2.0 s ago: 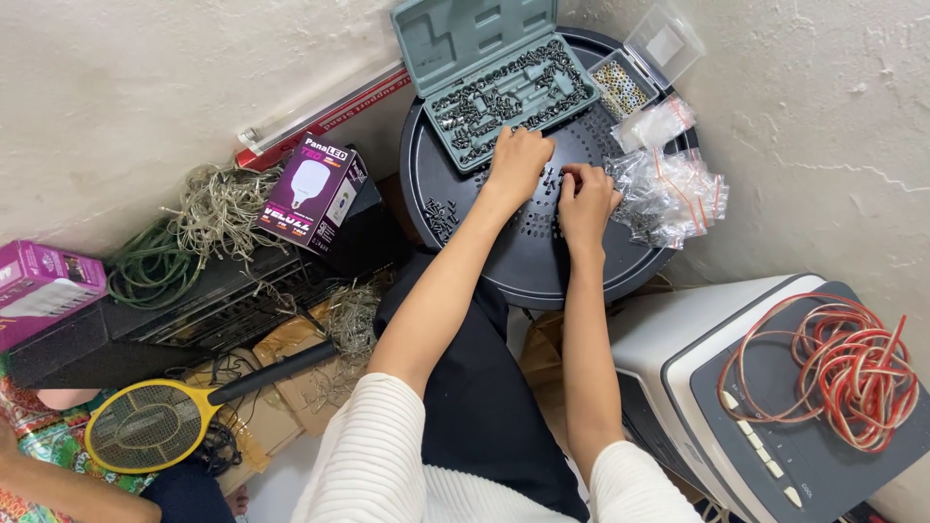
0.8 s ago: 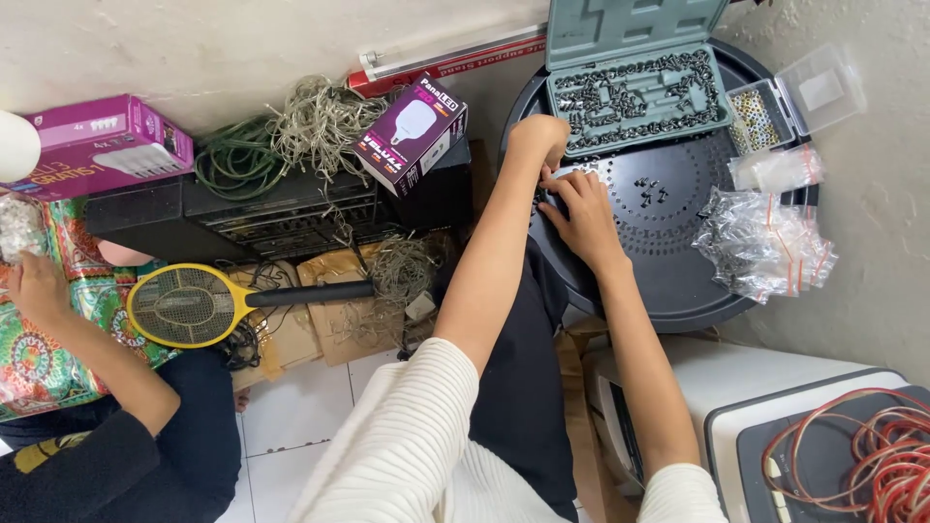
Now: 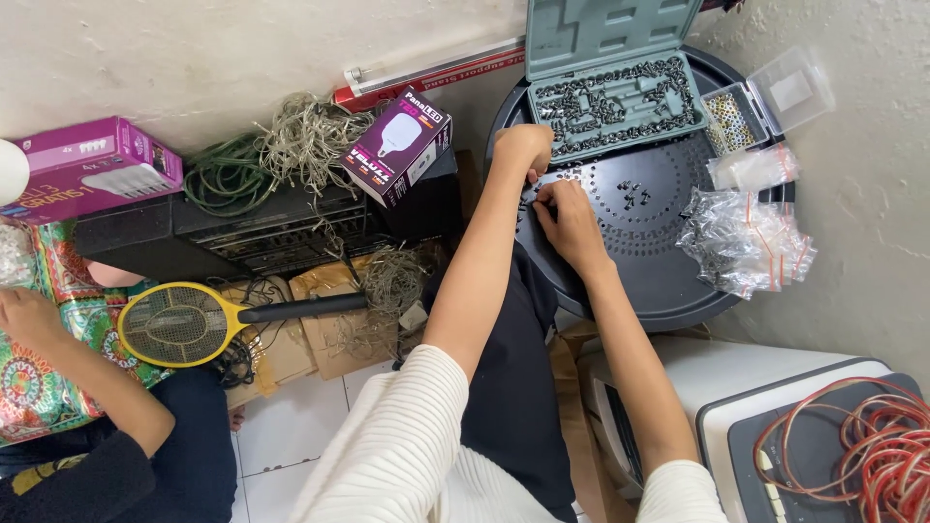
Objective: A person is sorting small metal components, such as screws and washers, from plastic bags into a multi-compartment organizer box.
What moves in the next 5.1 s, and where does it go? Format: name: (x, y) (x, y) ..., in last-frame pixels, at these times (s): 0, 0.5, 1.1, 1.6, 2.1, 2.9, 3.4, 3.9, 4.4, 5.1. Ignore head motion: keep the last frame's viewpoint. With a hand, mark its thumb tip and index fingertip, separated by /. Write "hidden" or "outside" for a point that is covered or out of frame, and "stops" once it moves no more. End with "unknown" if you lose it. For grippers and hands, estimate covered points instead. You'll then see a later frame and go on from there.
small clear zip bag: hidden hidden hidden hidden hidden (770, 174) (710, 172) (694, 203) (695, 204) (681, 204)
left hand: (539, 170)/(534, 175) (543, 177)/(536, 181) (598, 179)/(593, 189) (636, 186)/(639, 188) (668, 186)/(667, 185) (705, 206)/(708, 196) (682, 158)/(684, 154) (694, 180)/(685, 176) (688, 182)/(680, 176) (675, 191)/(662, 189)
right hand: (535, 204)/(540, 198) (548, 194)/(545, 190) (606, 186)/(603, 190) (638, 193)/(654, 197) (685, 194)/(690, 196) (772, 175)/(773, 173) (732, 184)/(731, 177) (688, 188)/(703, 178) (687, 189)/(711, 184) (669, 191)/(704, 180)

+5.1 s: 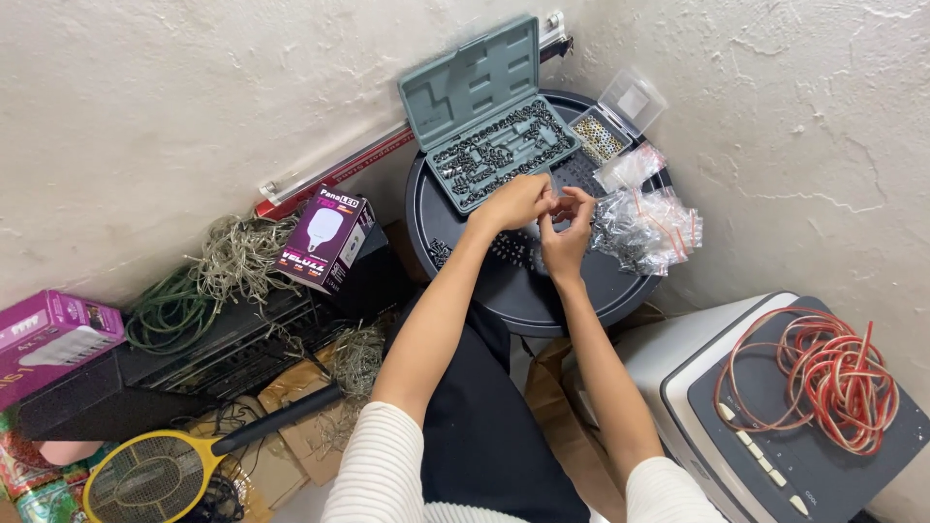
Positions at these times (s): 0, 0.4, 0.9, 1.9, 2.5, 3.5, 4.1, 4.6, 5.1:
small clear zip bag: (558, 212) (534, 223) (531, 222) (545, 215) (553, 193) (553, 180) (546, 188) (550, 194) (539, 174)
left hand: (550, 203)/(540, 204) (538, 207)/(532, 209) (536, 206)/(530, 207) (542, 199)/(534, 202) (547, 177)/(541, 187) (559, 193)/(564, 155) (561, 203)/(559, 180) (564, 205)/(561, 196) (546, 150)/(555, 162)
right hand: (543, 205)/(564, 188) (533, 209)/(559, 192) (536, 205)/(544, 200) (557, 210)/(554, 209) (550, 204)/(546, 199) (565, 199)/(557, 193) (563, 200)/(554, 188) (571, 199)/(560, 187) (561, 210)/(556, 200)

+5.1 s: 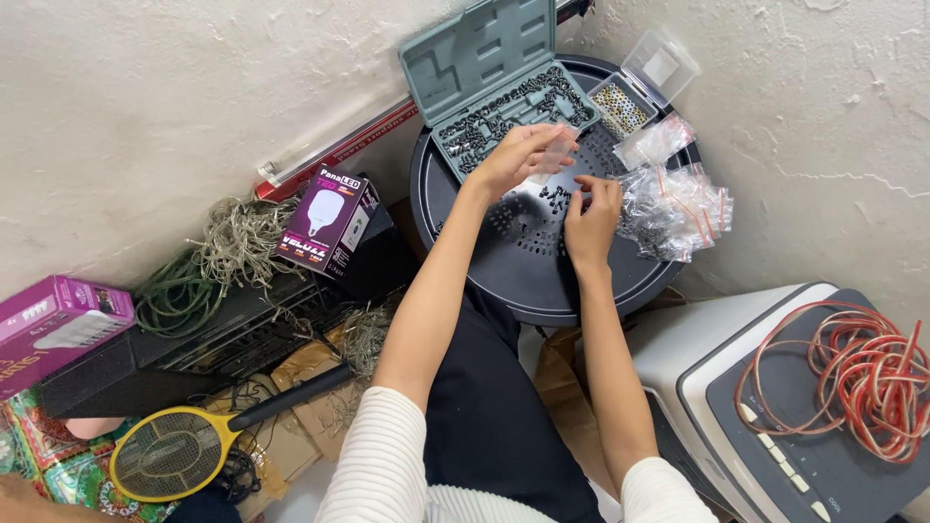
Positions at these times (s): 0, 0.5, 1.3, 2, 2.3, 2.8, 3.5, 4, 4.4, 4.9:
small clear zip bag: (554, 151) (554, 143) (554, 167) (540, 139) (548, 164) (561, 182) (535, 115) (539, 127) (516, 122) (567, 179)
left hand: (561, 124)/(572, 136) (555, 112)/(580, 121) (569, 141)/(580, 152) (547, 109)/(569, 117) (566, 143)/(574, 152) (579, 173)/(583, 177) (511, 93)/(556, 75) (520, 111)/(562, 86) (490, 109)/(528, 77) (578, 167)/(599, 170)
right hand: (578, 191)/(573, 179) (564, 192)/(567, 193) (588, 184)/(589, 178) (572, 199)/(579, 200) (595, 175)/(593, 178) (597, 174)/(586, 174) (565, 194)/(568, 184) (568, 195)/(576, 190) (573, 195)/(577, 187) (597, 171)/(598, 183)

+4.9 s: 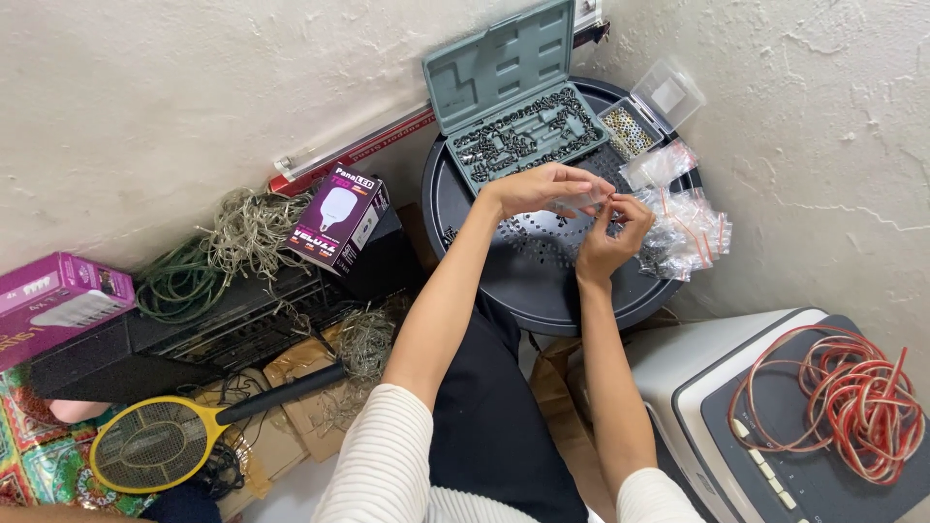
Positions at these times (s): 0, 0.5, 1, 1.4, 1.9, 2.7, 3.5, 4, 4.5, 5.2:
small clear zip bag: (578, 196) (569, 200) (566, 185) (552, 140) (561, 145) (560, 147) (559, 201) (562, 176) (540, 124) (554, 135)
left hand: (590, 186)/(609, 190) (584, 188)/(596, 194) (577, 161)/(601, 167) (531, 112)/(574, 102) (547, 119)/(586, 112) (549, 118)/(581, 118) (582, 184)/(587, 194) (577, 151)/(595, 163) (515, 95)/(561, 84) (540, 103)/(575, 103)
right hand: (608, 191)/(608, 202) (604, 194)/(607, 198) (612, 195)/(612, 192) (608, 196)/(608, 188) (597, 194)/(598, 186) (564, 208)/(563, 207) (592, 194)/(592, 188) (609, 196)/(605, 185) (602, 196)/(597, 187) (580, 206)/(576, 198)

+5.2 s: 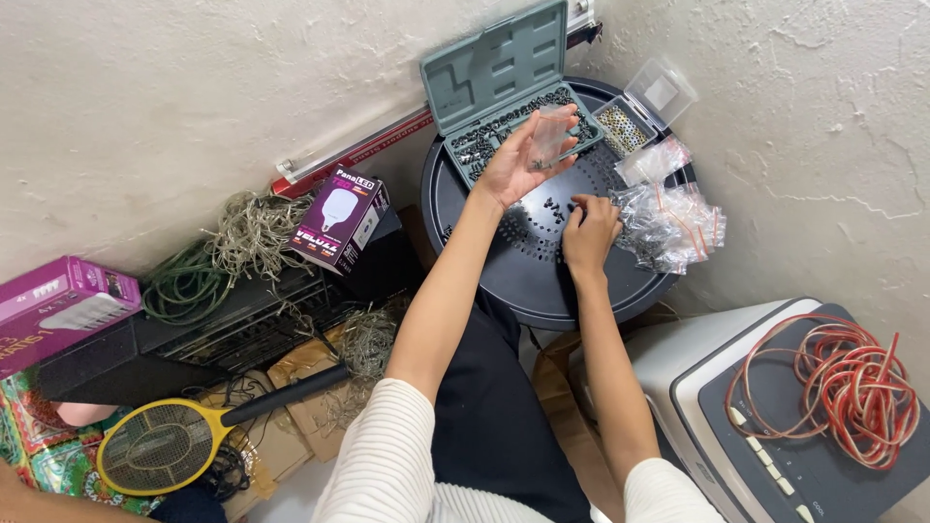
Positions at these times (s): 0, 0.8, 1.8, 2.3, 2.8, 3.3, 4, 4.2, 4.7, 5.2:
small clear zip bag: (549, 138) (549, 147) (559, 197) (541, 143) (539, 139) (559, 188) (543, 174) (541, 175) (543, 175) (541, 194)
left hand: (535, 108)/(569, 107) (543, 115)/(572, 117) (577, 173)/(588, 188) (524, 119)/(560, 116) (523, 117)/(558, 110) (569, 162)/(582, 173) (552, 147)/(569, 158) (554, 146)/(569, 157) (554, 148)/(568, 156) (561, 174)/(568, 182)
right hand: (577, 208)/(572, 200) (564, 210)/(568, 208) (607, 189)/(610, 187) (552, 223)/(564, 216) (559, 218)/(563, 216) (603, 189)/(606, 189) (605, 202)/(606, 197) (579, 228)/(582, 216) (566, 201)/(571, 198) (581, 177)/(597, 179)

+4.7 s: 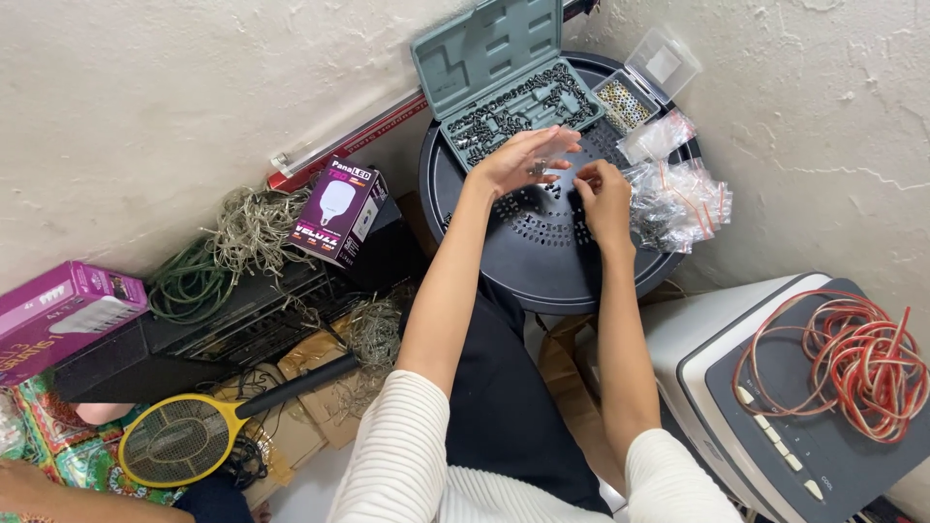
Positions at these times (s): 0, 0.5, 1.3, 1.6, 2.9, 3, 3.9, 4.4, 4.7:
small clear zip bag: (548, 155) (547, 175) (556, 137) (534, 117) (558, 180) (561, 182) (543, 133) (553, 144) (559, 168)
left hand: (558, 126)/(574, 134) (567, 153)/(575, 161) (538, 110)/(573, 108) (510, 88)/(550, 81) (582, 158)/(586, 171) (583, 165)/(590, 176) (542, 101)/(565, 106) (555, 113)/(577, 118) (574, 146)/(584, 154)
right hand: (573, 181)/(578, 177) (588, 156)/(605, 157) (601, 162)/(606, 158) (597, 168)/(598, 164) (599, 165)/(602, 166) (602, 166)/(603, 166) (547, 191)/(553, 175) (548, 189)/(561, 185) (590, 158)/(600, 164)

